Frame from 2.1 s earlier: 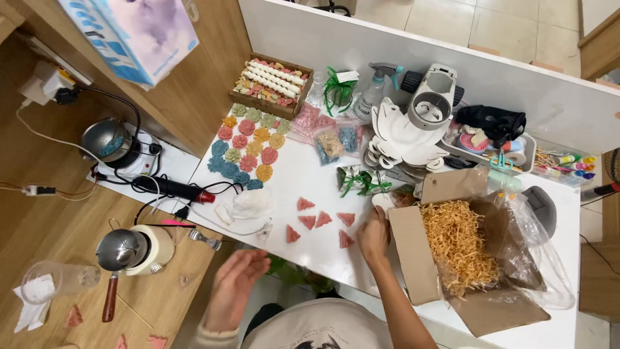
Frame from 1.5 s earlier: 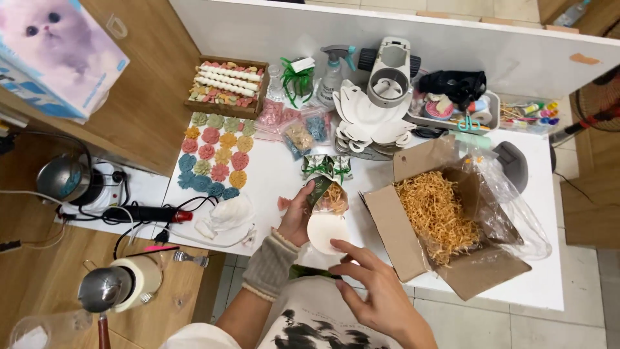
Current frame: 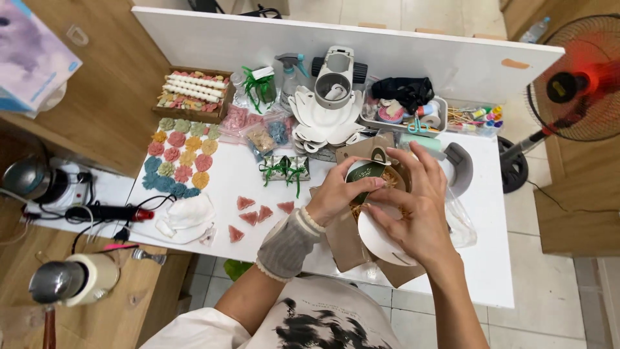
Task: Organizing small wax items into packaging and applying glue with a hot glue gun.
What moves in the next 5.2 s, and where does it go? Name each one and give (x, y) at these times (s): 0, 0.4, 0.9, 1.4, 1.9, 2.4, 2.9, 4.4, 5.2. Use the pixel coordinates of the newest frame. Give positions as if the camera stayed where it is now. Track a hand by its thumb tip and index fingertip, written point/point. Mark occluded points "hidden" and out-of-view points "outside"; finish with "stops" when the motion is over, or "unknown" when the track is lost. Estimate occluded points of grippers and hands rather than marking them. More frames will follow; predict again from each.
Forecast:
leaf-patterned paper gift box: (374, 194) (377, 198) (383, 197) (378, 205) (333, 183) (296, 192) (359, 213) (331, 228) (358, 203)
clump of shredded paper: hidden hidden hidden hidden hidden hidden (398, 195) (393, 173) (485, 191)
left hand: (374, 181)/(376, 165) (378, 192)/(367, 167) (385, 187)/(380, 170) (380, 183)/(387, 170) (329, 170)/(333, 150) (287, 180)/(292, 174) (365, 215)/(376, 207) (340, 226)/(341, 215) (366, 201)/(365, 188)
right hand: (368, 211)/(370, 197) (390, 211)/(390, 203) (377, 218)/(381, 208) (375, 203)/(397, 158) (390, 183)/(412, 125) (390, 182)/(386, 165) (401, 196)/(400, 189) (384, 175)/(394, 175) (512, 177)/(495, 197)

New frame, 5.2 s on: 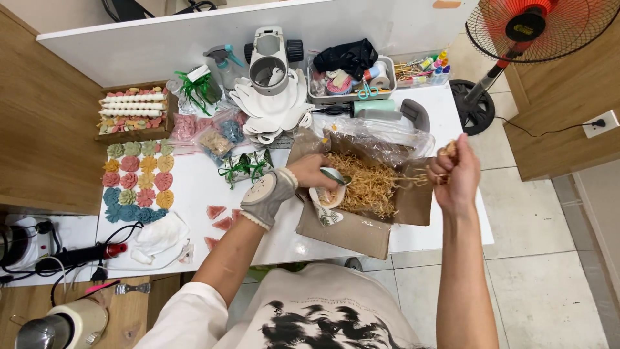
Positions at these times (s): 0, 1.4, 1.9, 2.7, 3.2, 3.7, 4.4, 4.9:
leaf-patterned paper gift box: (329, 194) (350, 188) (343, 174) (342, 175) (356, 177) (341, 175) stops
clump of shredded paper: (445, 155) (375, 174) (358, 171) (345, 169) (369, 178) (347, 170) (356, 170) (347, 169)
left hand: (335, 190)/(333, 176) (343, 174)/(360, 165) (347, 162)/(338, 154) (337, 178)/(336, 144) (350, 183)/(346, 146) (339, 178)/(335, 141) (349, 179)/(340, 149) (339, 179)/(337, 145)
right hand: (466, 135)/(454, 158) (378, 178)/(360, 165) (370, 176)/(365, 168) (369, 184)/(369, 143) (372, 187)/(384, 142) (383, 191)/(379, 157) (360, 191)/(356, 180) (356, 180)/(373, 135)

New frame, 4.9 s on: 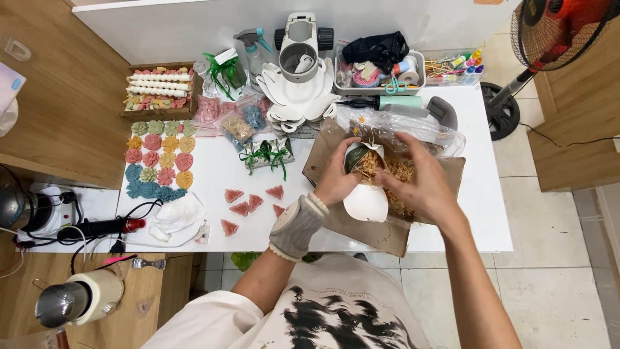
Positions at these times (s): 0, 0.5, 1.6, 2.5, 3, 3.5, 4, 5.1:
leaf-patterned paper gift box: (364, 174) (361, 170) (374, 178) (363, 172) (350, 179) (342, 196) (302, 231) (122, 197)
clump of shredded paper: (369, 165) (365, 162) (378, 174) hidden hidden hidden hidden hidden
left hand: (358, 174)/(359, 140) (363, 172)/(357, 136) (373, 190)/(376, 144) (350, 169)/(345, 159) (343, 187)/(337, 175) (337, 190)/(331, 187) (288, 220)/(288, 215) (91, 195)/(106, 186)
right hand: (377, 177)/(398, 133) (383, 177)/(396, 132) (378, 186)/(391, 135) (367, 195)/(389, 169) (358, 199)/(375, 170) (345, 218)/(352, 195) (309, 246)/(311, 238) (245, 100)/(251, 85)

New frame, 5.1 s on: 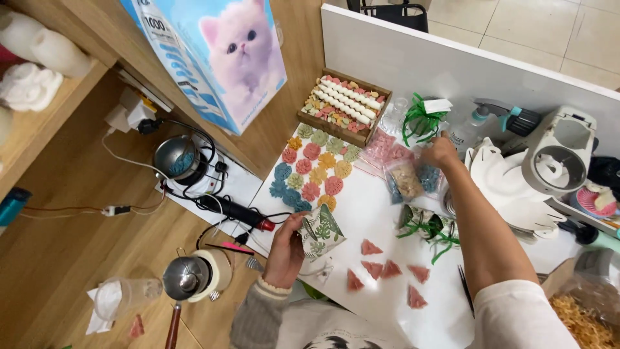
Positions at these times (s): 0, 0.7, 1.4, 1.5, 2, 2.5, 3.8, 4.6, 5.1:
leaf-patterned paper gift box: (321, 234) (353, 221) (514, 297) (539, 314) outside outside outside outside outside
green ribbon: (432, 136) (491, 137) outside outside outside outside outside outside outside
left hand: (297, 219)/(309, 213) (335, 202)/(345, 201) (507, 275)/(517, 270) (534, 289)/(539, 283) outside outside outside outside outside
right hand: (424, 151)/(435, 137) (497, 141)/(494, 125) outside outside outside outside outside outside outside

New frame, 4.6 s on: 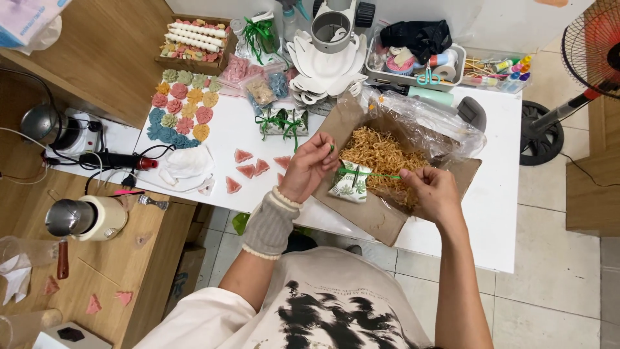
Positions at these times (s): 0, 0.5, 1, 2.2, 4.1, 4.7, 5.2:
leaf-patterned paper gift box: (350, 182) (345, 169) (344, 175) (345, 166) (348, 182) (347, 175) (343, 187)
green ribbon: (370, 174) (364, 179) (355, 198) (351, 182) (353, 199) (350, 197) (347, 208)
left hand: (327, 145)/(326, 148) (319, 158)/(323, 158) (342, 202)/(347, 190) (344, 179)/(362, 172) (333, 194)/(344, 164) (335, 191)/(341, 160) (332, 201)/(336, 168)
right hand: (402, 171)/(414, 192) (388, 195)/(388, 204) (363, 197)/(356, 197) (350, 190)/(355, 179) unknown

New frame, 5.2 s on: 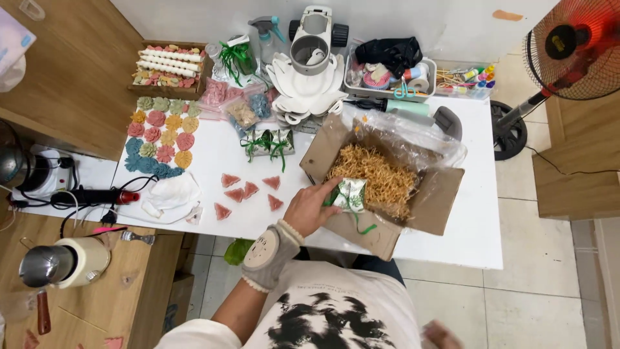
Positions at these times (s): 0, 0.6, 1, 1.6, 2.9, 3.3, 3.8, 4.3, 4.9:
green ribbon: (356, 215) (351, 198) (361, 206) (357, 202) (360, 199) (354, 201) (355, 201) (356, 199) (356, 209)
left hand: (340, 209)/(340, 176) (346, 212)/(336, 175) (350, 201)/(354, 187) (346, 220)/(341, 216) (362, 206)/(361, 203) (362, 208)/(358, 200) (351, 196)/(345, 196) (355, 211)/(349, 209) (352, 205)/(350, 204)

